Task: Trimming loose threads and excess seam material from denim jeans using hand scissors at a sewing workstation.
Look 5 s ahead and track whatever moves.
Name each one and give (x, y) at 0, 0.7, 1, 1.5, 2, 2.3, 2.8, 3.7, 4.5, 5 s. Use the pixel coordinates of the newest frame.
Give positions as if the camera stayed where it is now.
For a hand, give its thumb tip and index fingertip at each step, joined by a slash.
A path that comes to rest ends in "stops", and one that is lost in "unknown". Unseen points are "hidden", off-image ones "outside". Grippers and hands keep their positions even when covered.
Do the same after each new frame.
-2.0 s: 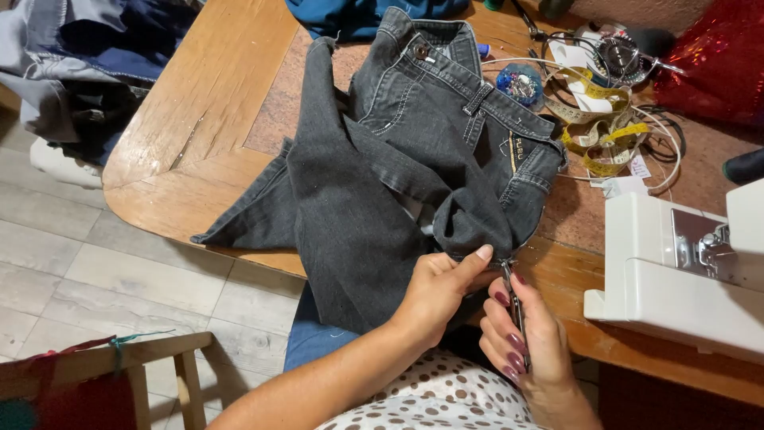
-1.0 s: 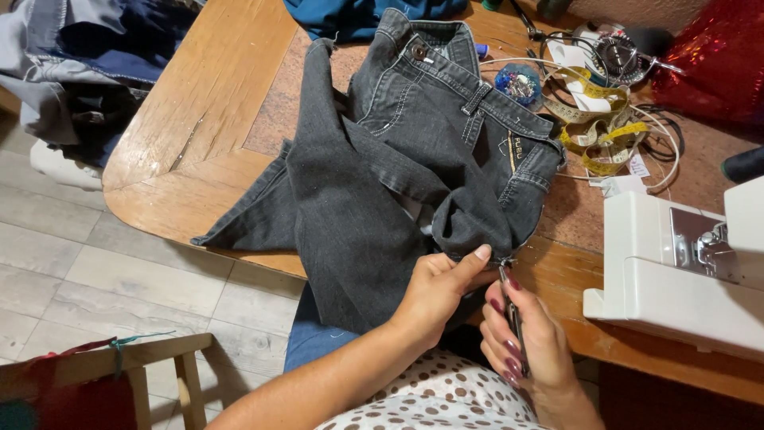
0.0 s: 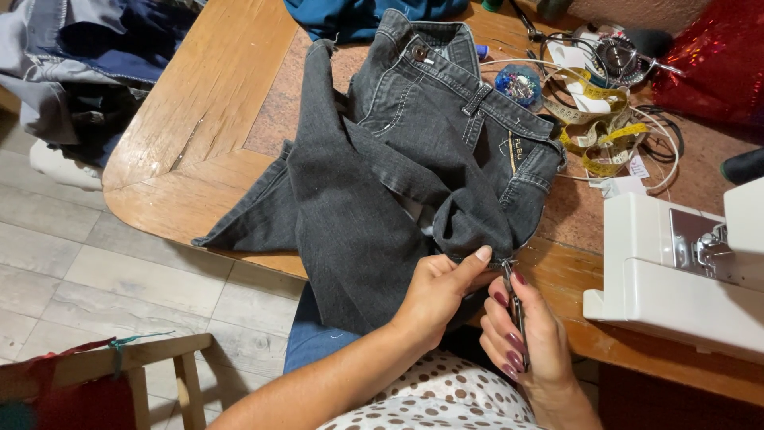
dark gray denim jeans: (400, 176) (399, 177) (400, 175) (400, 176) (400, 177) (400, 177) (400, 177) (399, 176) (396, 177) (388, 161)
small metal thread snips: (516, 307) (514, 309) (514, 307) (517, 306) (525, 307) (525, 308) (521, 308) (522, 309) (505, 273) (488, 267)
left hand: (489, 251)/(497, 283) (489, 251)/(492, 284) (490, 251)/(480, 290) (493, 254)/(469, 289) (496, 262)/(464, 297) (493, 257)/(474, 294) (489, 247)/(498, 263) (490, 251)/(499, 271) (500, 224)/(445, 243) (458, 199)/(431, 220)
right hand: (516, 271)/(499, 303) (515, 274)/(497, 307) (515, 271)/(497, 303) (515, 269)/(503, 302) (515, 267)/(512, 302) (512, 268)/(512, 303) (512, 274)/(510, 311) (510, 270)/(507, 303) (484, 268)/(495, 289) (461, 254)/(470, 281)

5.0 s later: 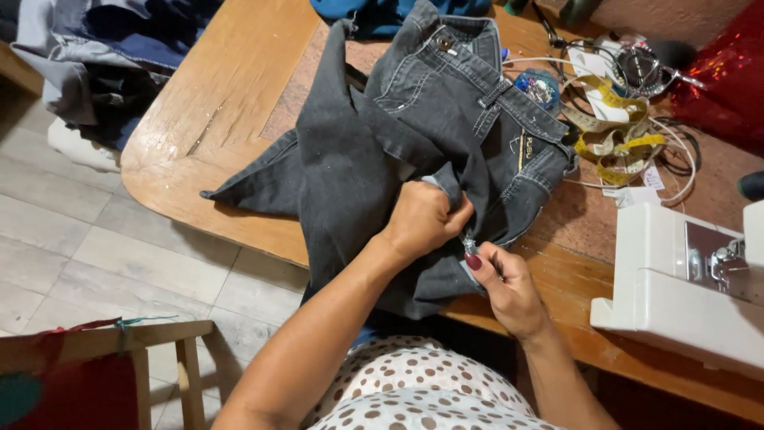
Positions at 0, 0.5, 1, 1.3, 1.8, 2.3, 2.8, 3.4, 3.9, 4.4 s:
dark gray denim jeans: (403, 158) (403, 156) (404, 155) (403, 156) (405, 155) (427, 126) (419, 152) (420, 158) (429, 153) (428, 155)
small metal thread snips: (498, 269) (500, 274) (523, 277) (535, 275) (531, 276) (695, 194) (588, 223) (571, 254) (555, 268) (549, 256)
left hand: (471, 199)/(443, 219) (467, 192)/(435, 215) (487, 250)/(466, 261) (484, 244)/(467, 258) (491, 243)/(475, 250) (479, 166)/(460, 188) (519, 201)/(506, 207) (513, 218)/(505, 225) (522, 217)/(506, 215) (518, 209)/(506, 206)
right hand: (471, 254)/(479, 281) (477, 265)/(489, 286) (492, 276)/(499, 274) (504, 268)/(505, 266) (498, 271)/(508, 264) (661, 182)/(649, 193) (568, 213)/(563, 207) (536, 242)/(556, 242) (562, 247)/(533, 260) (552, 228)/(529, 249)

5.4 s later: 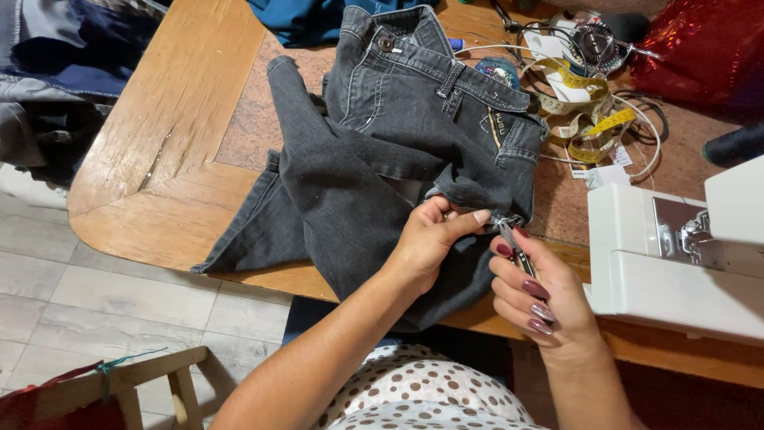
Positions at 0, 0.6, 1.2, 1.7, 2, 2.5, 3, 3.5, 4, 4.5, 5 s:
small metal thread snips: (518, 254) (524, 263) (519, 260) (520, 259) (521, 261) (535, 244) (535, 259) (536, 256) (517, 265) (501, 295) (486, 283)
left hand: (480, 219)/(472, 213) (487, 219)/(477, 217) (486, 218)/(479, 218) (485, 221)/(478, 218) (484, 219)/(477, 219) (485, 216)/(476, 214) (469, 202)/(461, 201) (497, 208)/(478, 217) (446, 207)/(455, 227) (443, 222)/(456, 231) (450, 231)/(467, 235)
right hand: (515, 229)/(505, 253) (520, 239)/(517, 263) (517, 235)/(511, 258) (516, 235)/(516, 259) (513, 235)/(517, 261) (506, 231)/(514, 215) (511, 248)/(507, 263) (513, 242)/(507, 249) (492, 255)/(497, 276) (504, 279)/(476, 295) (495, 261)/(469, 276)

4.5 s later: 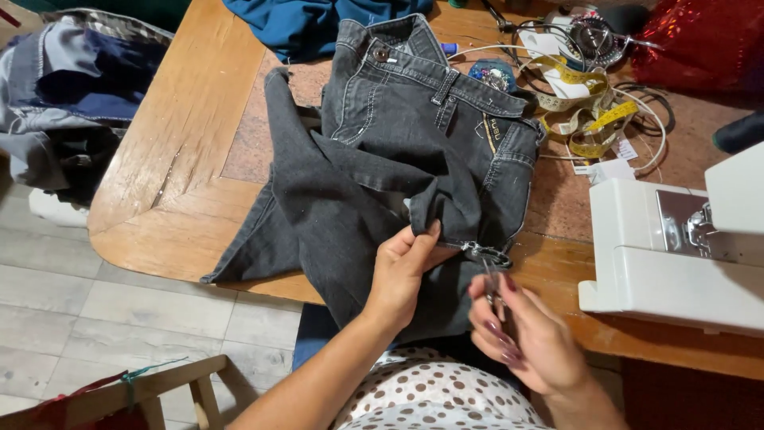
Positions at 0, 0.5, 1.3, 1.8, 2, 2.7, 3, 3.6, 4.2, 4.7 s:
small metal thread snips: (495, 296) (481, 284) (485, 285) (487, 286) (488, 286) (485, 289) (485, 289) (504, 272) (512, 254) (519, 238)
left hand: (436, 226)/(450, 234) (443, 234)/(460, 238) (447, 239)/(462, 242) (447, 240)/(466, 243) (447, 239)/(464, 243) (446, 236)/(465, 237) (446, 237)/(466, 237) (464, 207)/(457, 234) (439, 212)/(427, 242) (393, 203)/(392, 198)
right hand: (499, 280)/(471, 297) (489, 263)/(465, 278) (492, 261)/(468, 275) (492, 256)/(473, 277) (493, 257)/(474, 276) (491, 261)/(476, 273) (492, 259)/(478, 276) (476, 276)/(494, 272) (465, 297)/(466, 312) (486, 249)/(491, 257)

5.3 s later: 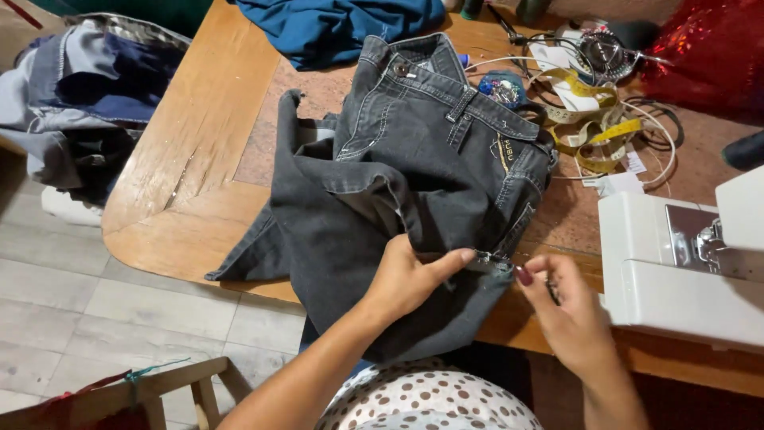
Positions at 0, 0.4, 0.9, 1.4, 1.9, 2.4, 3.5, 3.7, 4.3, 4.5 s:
small metal thread snips: (552, 287) (484, 294) (480, 288) (485, 285) (493, 284) (489, 293) (513, 271) (525, 290) (575, 281) (548, 321)
left hand: (470, 253)/(456, 263) (452, 248)/(445, 246) (449, 243)/(443, 244) (451, 248)/(451, 251) (456, 253)/(465, 256) (460, 256)/(468, 257) (471, 225)/(451, 265) (465, 217)/(437, 262) (491, 252)/(487, 263) (494, 261)/(483, 272)
right hand: (522, 275)/(526, 269) (489, 276)/(463, 286) (483, 271)/(466, 289) (488, 270)/(471, 285) (492, 268)/(484, 288) (488, 271)/(478, 293) (480, 267)/(492, 277) (491, 284)/(508, 302) (547, 277)/(547, 271) (555, 299)/(520, 310)

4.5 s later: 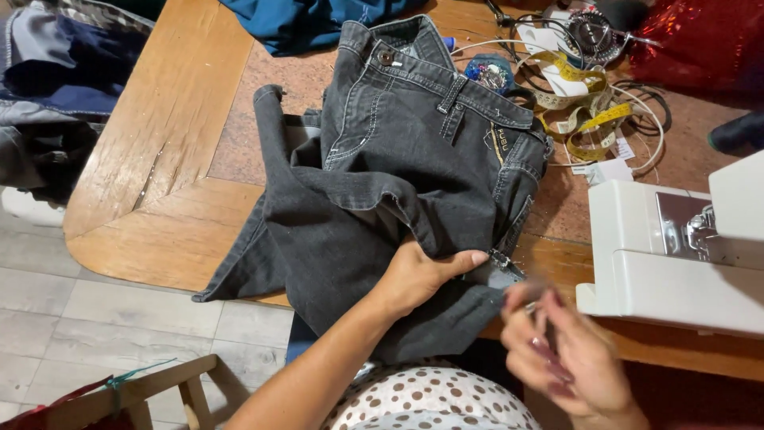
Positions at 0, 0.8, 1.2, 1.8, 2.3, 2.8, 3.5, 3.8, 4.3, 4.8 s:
small metal thread snips: (541, 320) (508, 289) (509, 288) (509, 291) (508, 288) (510, 293) (508, 284) (510, 280) (504, 283) (495, 288)
left hand: (484, 257)/(473, 269) (477, 254)/(481, 265) (478, 254)/(483, 263) (478, 255)/(481, 263) (479, 255)/(475, 262) (474, 251)/(455, 267) (476, 251)/(469, 265) (478, 253)/(470, 270) (479, 253)/(474, 261) (471, 250)/(463, 265)
right hand: (548, 297)/(511, 309) (507, 270)/(504, 294) (504, 268)/(504, 293) (505, 271)/(503, 297) (504, 266)/(501, 291) (507, 271)/(504, 295) (502, 260)/(501, 285) (503, 257)/(504, 283) (508, 264)/(488, 286) (498, 264)/(470, 282)

